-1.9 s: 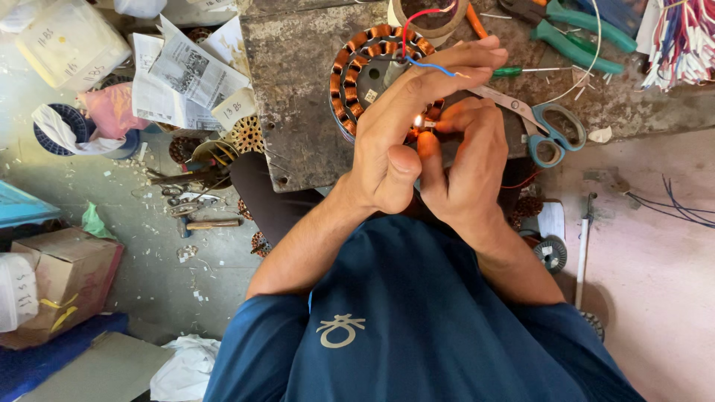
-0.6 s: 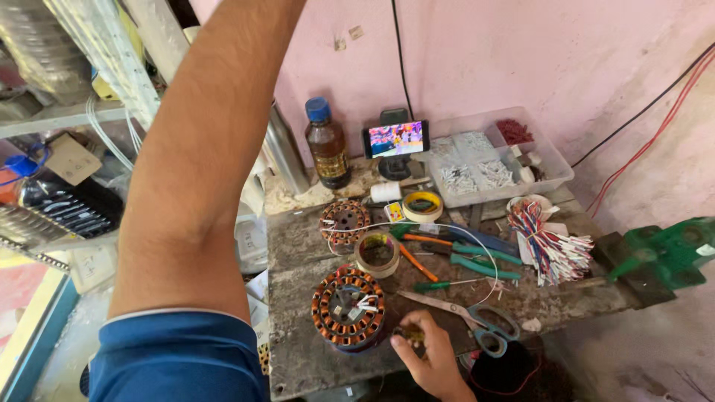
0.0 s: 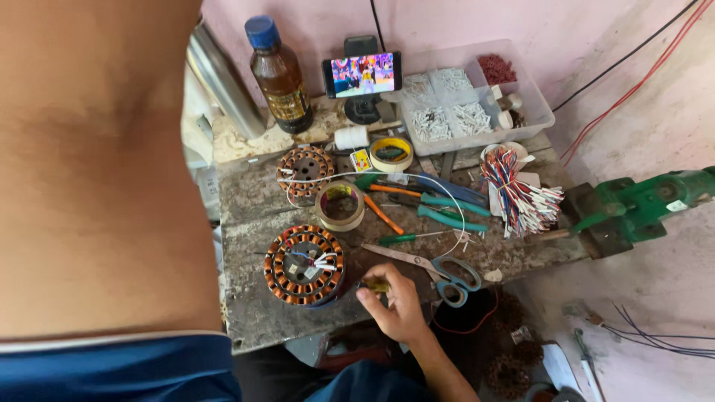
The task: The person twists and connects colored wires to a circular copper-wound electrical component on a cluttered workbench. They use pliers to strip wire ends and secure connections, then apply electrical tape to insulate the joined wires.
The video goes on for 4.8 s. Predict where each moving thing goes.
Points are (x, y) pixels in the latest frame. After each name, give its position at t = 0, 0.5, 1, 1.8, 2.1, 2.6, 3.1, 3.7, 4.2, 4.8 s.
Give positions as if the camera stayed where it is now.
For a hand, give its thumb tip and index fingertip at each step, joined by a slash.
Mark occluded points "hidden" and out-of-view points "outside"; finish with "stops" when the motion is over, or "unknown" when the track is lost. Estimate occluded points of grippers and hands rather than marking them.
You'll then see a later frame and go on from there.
small yellow lighter: (375, 286) (384, 259) (378, 271) (377, 275) (376, 275) (374, 272) (374, 273) (375, 273) (378, 269) (341, 270)
right hand: (361, 291)/(366, 281) (378, 265)/(372, 257) (368, 276)/(361, 269) (368, 278)/(362, 272) (368, 277)/(362, 271) (368, 277)/(362, 271) (368, 278)/(362, 272) (368, 278)/(362, 272) (367, 271)/(367, 262) (328, 268)/(349, 256)

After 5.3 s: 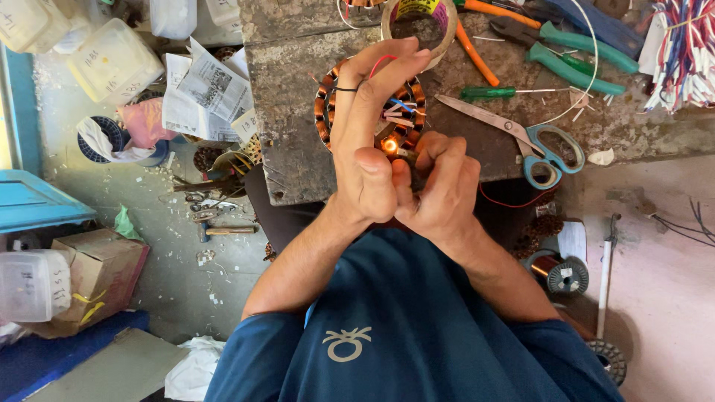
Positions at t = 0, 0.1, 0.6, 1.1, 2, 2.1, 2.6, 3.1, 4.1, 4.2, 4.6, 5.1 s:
small yellow lighter: (412, 162) (412, 162) (412, 162) (421, 154) (495, 150) (543, 130) (522, 126) (491, 122) stops
left hand: (364, 158)/(414, 57) (365, 157)/(412, 56) (366, 153)/(406, 55) (359, 160)/(395, 55) (340, 203)/(324, 117) (354, 204)/(306, 146) (412, 170)/(321, 98) (402, 174)/(348, 112) (395, 161)/(392, 154) stops
right hand: (390, 159)/(428, 154) (390, 159)/(428, 155) (389, 163)/(428, 155) (403, 152)/(438, 149) (466, 132)/(500, 135) (513, 120)/(544, 124) (532, 136)/(530, 132) (552, 112)/(547, 112) (430, 161)/(400, 151) (425, 161)/(407, 149) (431, 152)/(429, 147) (415, 151)/(418, 140)

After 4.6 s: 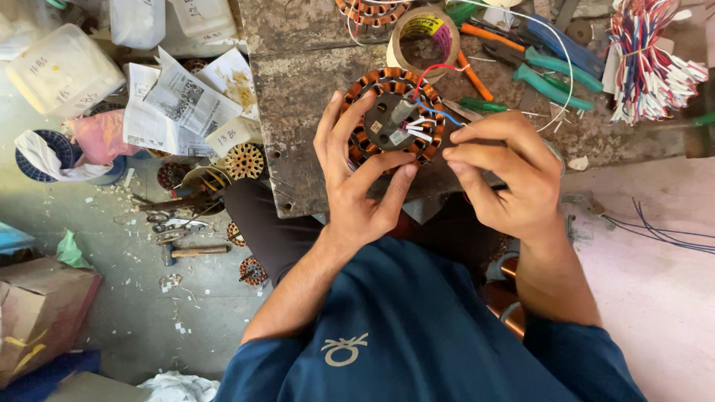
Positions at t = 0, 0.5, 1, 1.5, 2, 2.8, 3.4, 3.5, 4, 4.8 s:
right hand: (449, 156)/(452, 150) (431, 156)/(438, 145) (425, 161)/(422, 152) (431, 163)/(437, 153) (438, 161)/(444, 153) (433, 145)/(443, 138) (433, 163)/(472, 122) (435, 165)/(470, 129) (437, 173)/(426, 167) (418, 179)/(434, 163)

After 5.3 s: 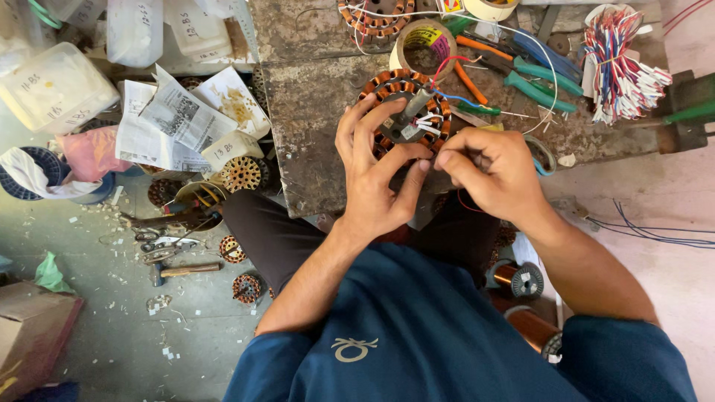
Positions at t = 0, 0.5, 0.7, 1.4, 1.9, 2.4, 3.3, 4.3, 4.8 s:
right hand: (443, 155)/(443, 158) (446, 167)/(427, 152) (438, 168)/(423, 150) (439, 153)/(444, 156) (454, 162)/(442, 150) (459, 154)/(456, 144) (445, 163)/(453, 158) (462, 151)/(457, 139) (448, 161)/(451, 156)

